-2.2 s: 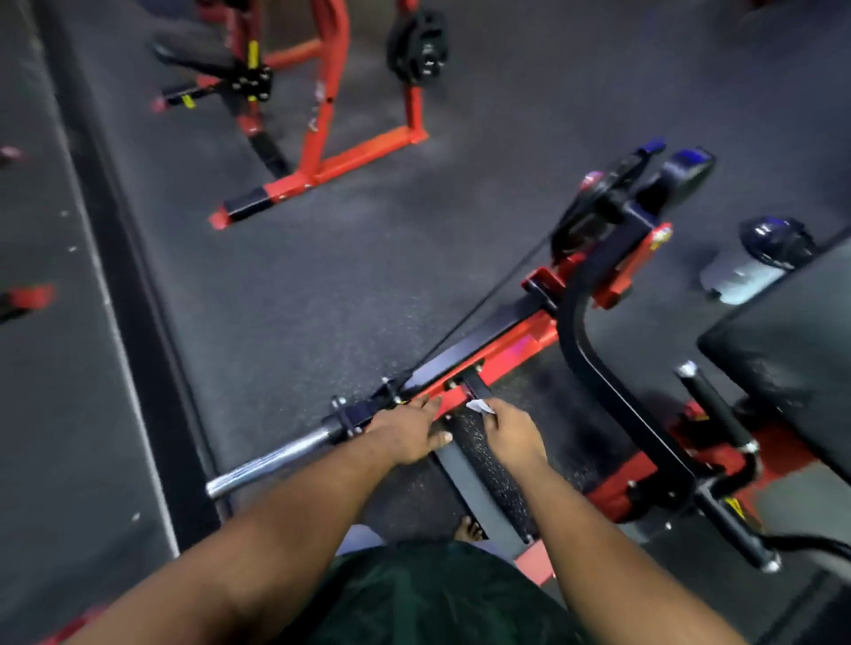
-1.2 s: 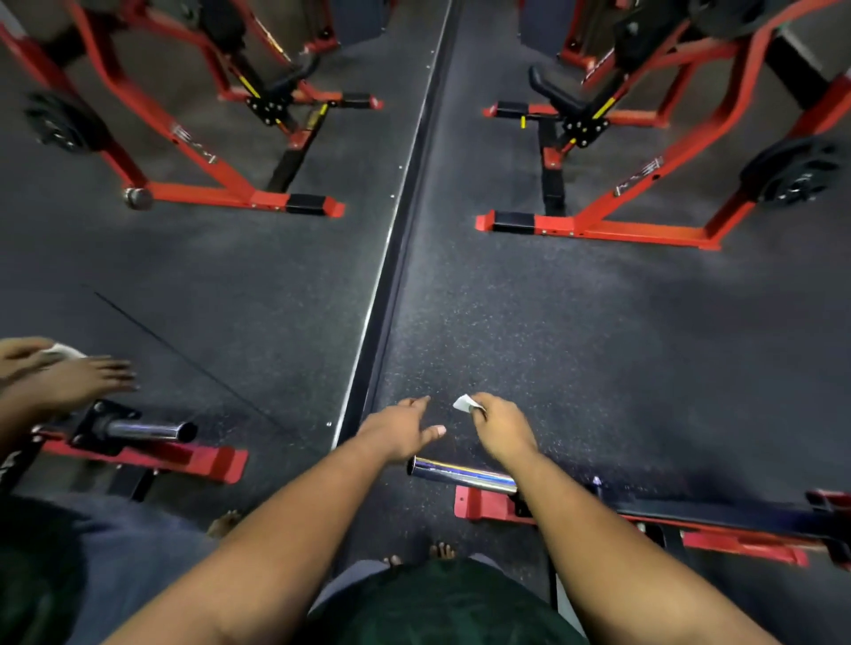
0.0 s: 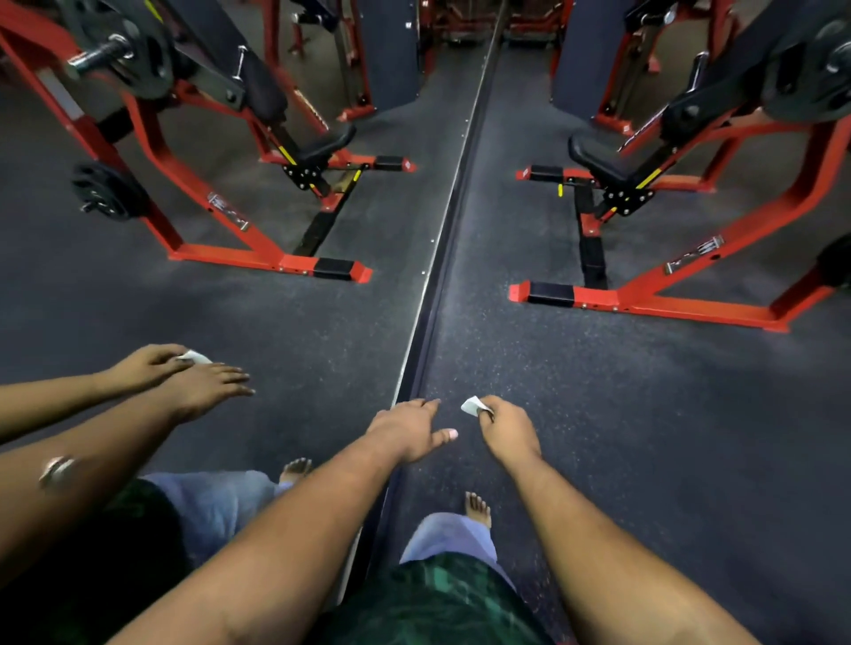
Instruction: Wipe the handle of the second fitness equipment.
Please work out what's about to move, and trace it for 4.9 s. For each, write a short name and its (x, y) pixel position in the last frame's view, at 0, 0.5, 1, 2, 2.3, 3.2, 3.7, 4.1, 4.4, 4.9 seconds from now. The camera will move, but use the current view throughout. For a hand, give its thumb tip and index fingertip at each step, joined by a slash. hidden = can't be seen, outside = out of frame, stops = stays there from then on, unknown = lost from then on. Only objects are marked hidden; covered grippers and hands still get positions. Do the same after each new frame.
white wipe: (473, 406) (548, 297) (575, 215) (630, 101) (646, 87) (703, 81) (699, 77) (697, 88) (696, 76) (698, 67)
left hand: (456, 431)/(436, 394) (535, 302)/(515, 285) (549, 221)/(536, 211) (606, 103)/(606, 100) (617, 94)/(622, 92) (685, 61)/(708, 53) (696, 63)/(717, 62) stops
right hand: (483, 415)/(477, 408) (559, 301)/(551, 298) (583, 218)/(579, 218) (636, 99)/(634, 103) (651, 84)/(649, 90) (693, 86)/(709, 81) (694, 77)/(701, 78) (682, 90)/(702, 88) (682, 80)/(699, 74) (691, 68)/(704, 66)

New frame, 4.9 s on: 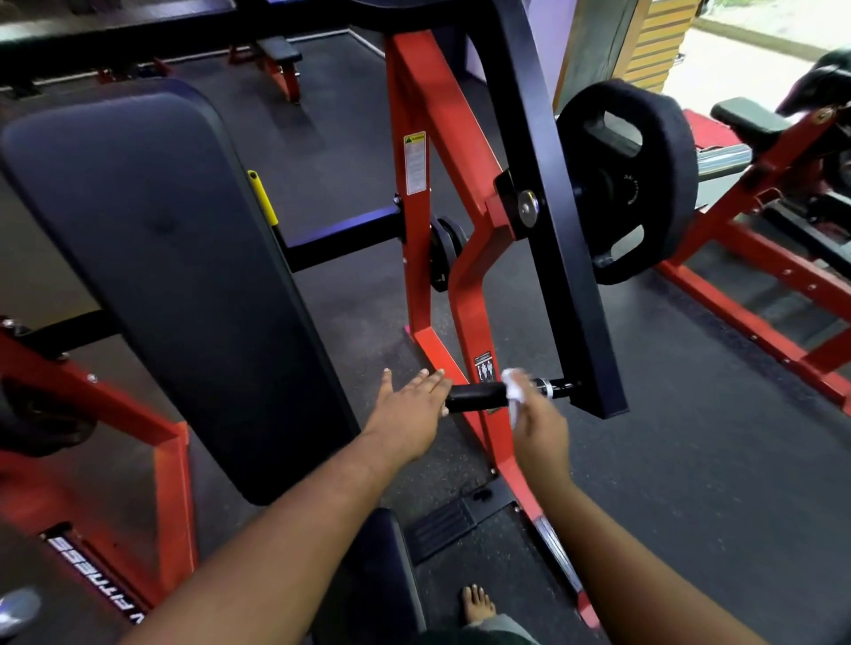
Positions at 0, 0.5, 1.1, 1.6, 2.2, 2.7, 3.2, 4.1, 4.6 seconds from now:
white wipe: (513, 390) (528, 386) (514, 387) (509, 389) (464, 394) (465, 401) (545, 383) (487, 394) (461, 424)
right hand: (516, 402)/(507, 379) (524, 408)/(513, 381) (498, 403)/(491, 378) (493, 407)/(484, 378) (456, 421)/(445, 390) (458, 431)/(447, 398) (530, 396)/(522, 379) (475, 413)/(464, 393) (467, 411)/(450, 404)

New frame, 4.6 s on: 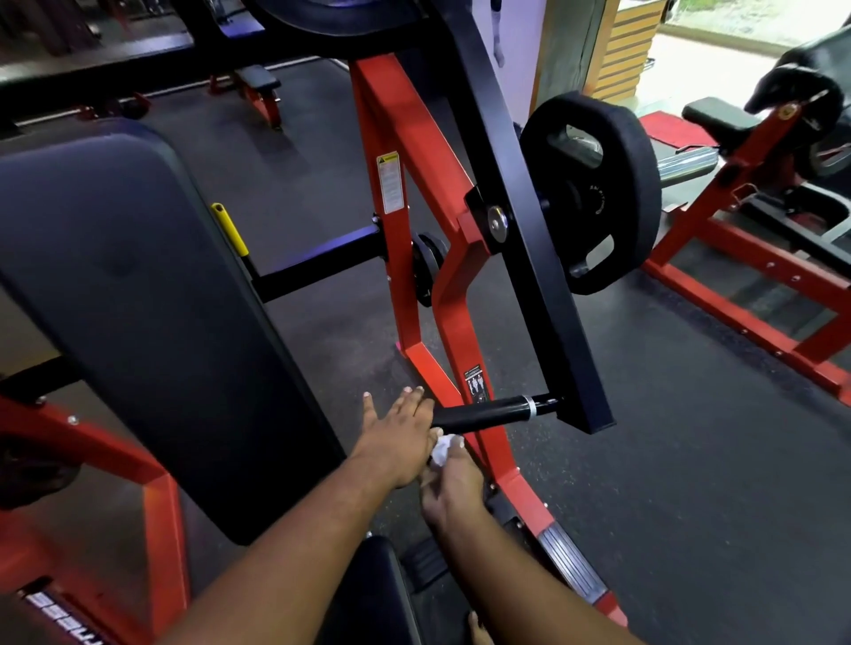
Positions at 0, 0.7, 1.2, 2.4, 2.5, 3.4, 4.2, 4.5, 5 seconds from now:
white wipe: (444, 450) (493, 435) (507, 428) (473, 445) (519, 421) (478, 408) (448, 428) (381, 485) outside
left hand: (437, 424)/(427, 397) (437, 424)/(429, 400) (437, 424)/(428, 400) (436, 424)/(428, 401) (437, 424)/(428, 402) (432, 440)/(422, 392) (382, 519)/(378, 460) (338, 570)/(327, 505) outside
right hand: (449, 436)/(432, 429) (496, 427)/(494, 422) (508, 421)/(506, 415) (481, 440)/(469, 433) (537, 419)/(528, 405) (480, 423)/(461, 410) (439, 444)/(432, 420) (390, 498)/(377, 473) (331, 618)/(312, 629)

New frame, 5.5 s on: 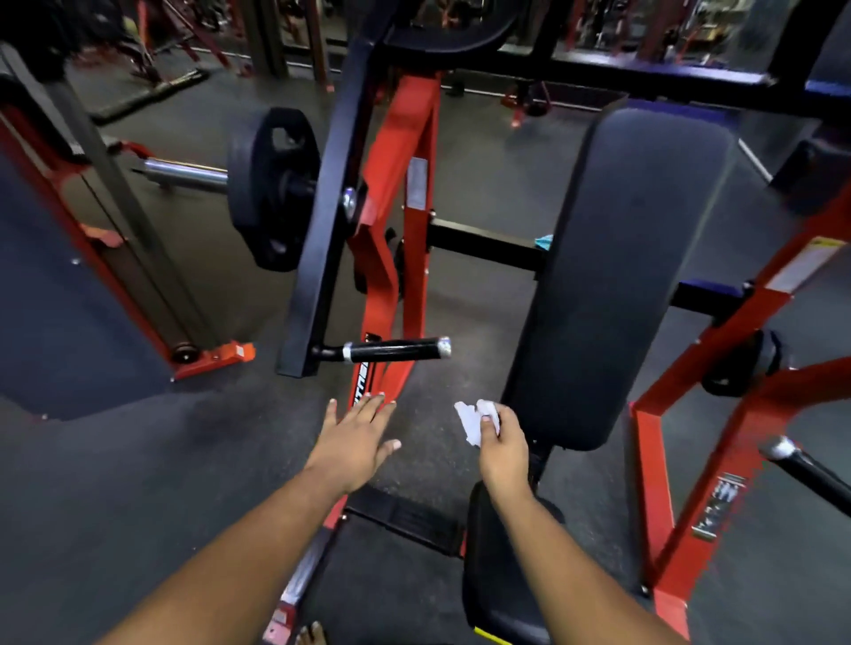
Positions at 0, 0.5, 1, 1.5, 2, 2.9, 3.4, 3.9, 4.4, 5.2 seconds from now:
white wipe: (476, 420) (424, 339) (400, 344) (381, 343) (389, 345) (434, 342) (426, 335) (432, 332) (423, 333) (389, 348)
left hand: (398, 437)/(391, 398) (316, 381)/(320, 344) (334, 348)/(348, 314) (325, 343)/(348, 319) stops
right hand: (487, 419)/(481, 408) (421, 365)/(407, 336) (407, 376)/(396, 344) (364, 384)/(367, 341) (370, 376)/(374, 340) (413, 361)/(424, 332) (409, 358)/(415, 329) (414, 350)/(418, 328) (407, 351)/(411, 328) (365, 376)/(369, 343)

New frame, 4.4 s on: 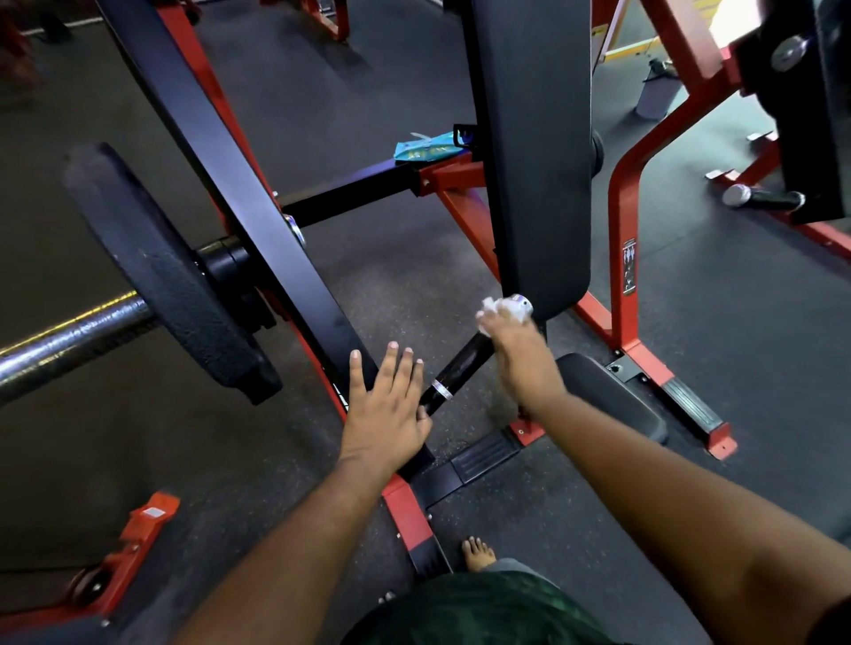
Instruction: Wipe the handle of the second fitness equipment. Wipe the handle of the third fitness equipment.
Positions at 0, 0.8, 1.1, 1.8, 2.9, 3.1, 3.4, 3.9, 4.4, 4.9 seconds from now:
white wipe: (503, 311) (467, 352) (480, 346) (509, 330) (459, 347) (476, 330) (452, 374) (517, 310) (377, 462) outside
left hand: (423, 406)/(414, 357) (422, 407)/(414, 359) (423, 407)/(413, 359) (419, 409)/(413, 362) (417, 408)/(410, 364) (419, 407)/(412, 362) (418, 407)/(412, 361) (421, 406)/(406, 355) (360, 524)/(331, 460) outside
right hand: (503, 340)/(481, 317) (470, 397)/(445, 366) (508, 319)/(493, 312) (499, 371)/(496, 327) (521, 324)/(477, 334) (531, 298)/(489, 316) (488, 351)/(455, 356) (486, 344)/(476, 321) (371, 463)/(360, 456) outside

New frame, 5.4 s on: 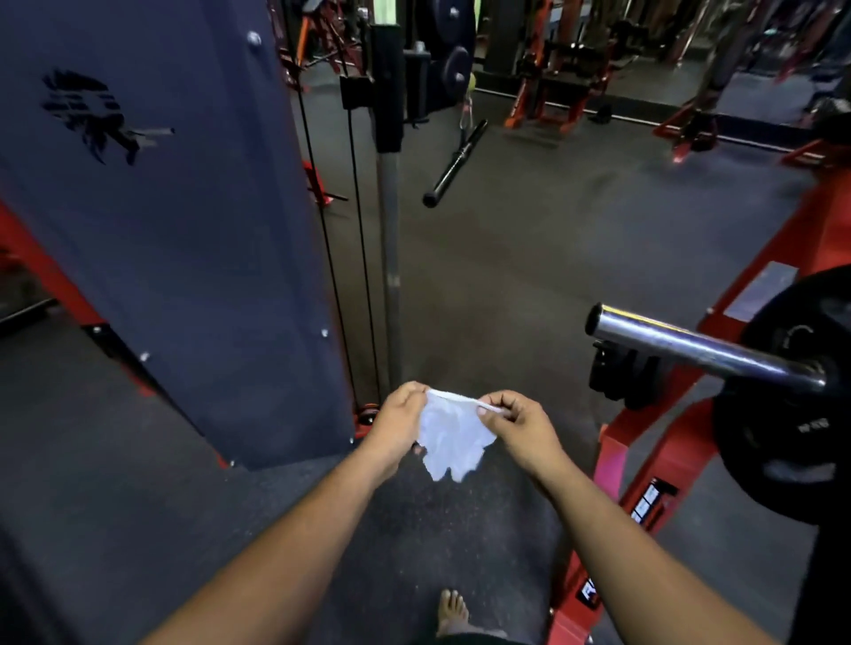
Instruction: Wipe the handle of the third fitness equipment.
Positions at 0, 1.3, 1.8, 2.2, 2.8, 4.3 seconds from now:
white wipe: (453, 432) (406, 318) (411, 321) (413, 326) (445, 302) (469, 172)
left hand: (422, 395)/(433, 404) (393, 300)/(384, 293) (391, 315)/(392, 299) (384, 311)/(384, 309) (434, 292)/(431, 284) (462, 170)/(452, 151)
right hand: (482, 413)/(481, 414) (441, 310)/(446, 289) (436, 323)/(440, 306) (447, 328)/(460, 333) (446, 294)/(443, 293) (471, 163)/(474, 167)

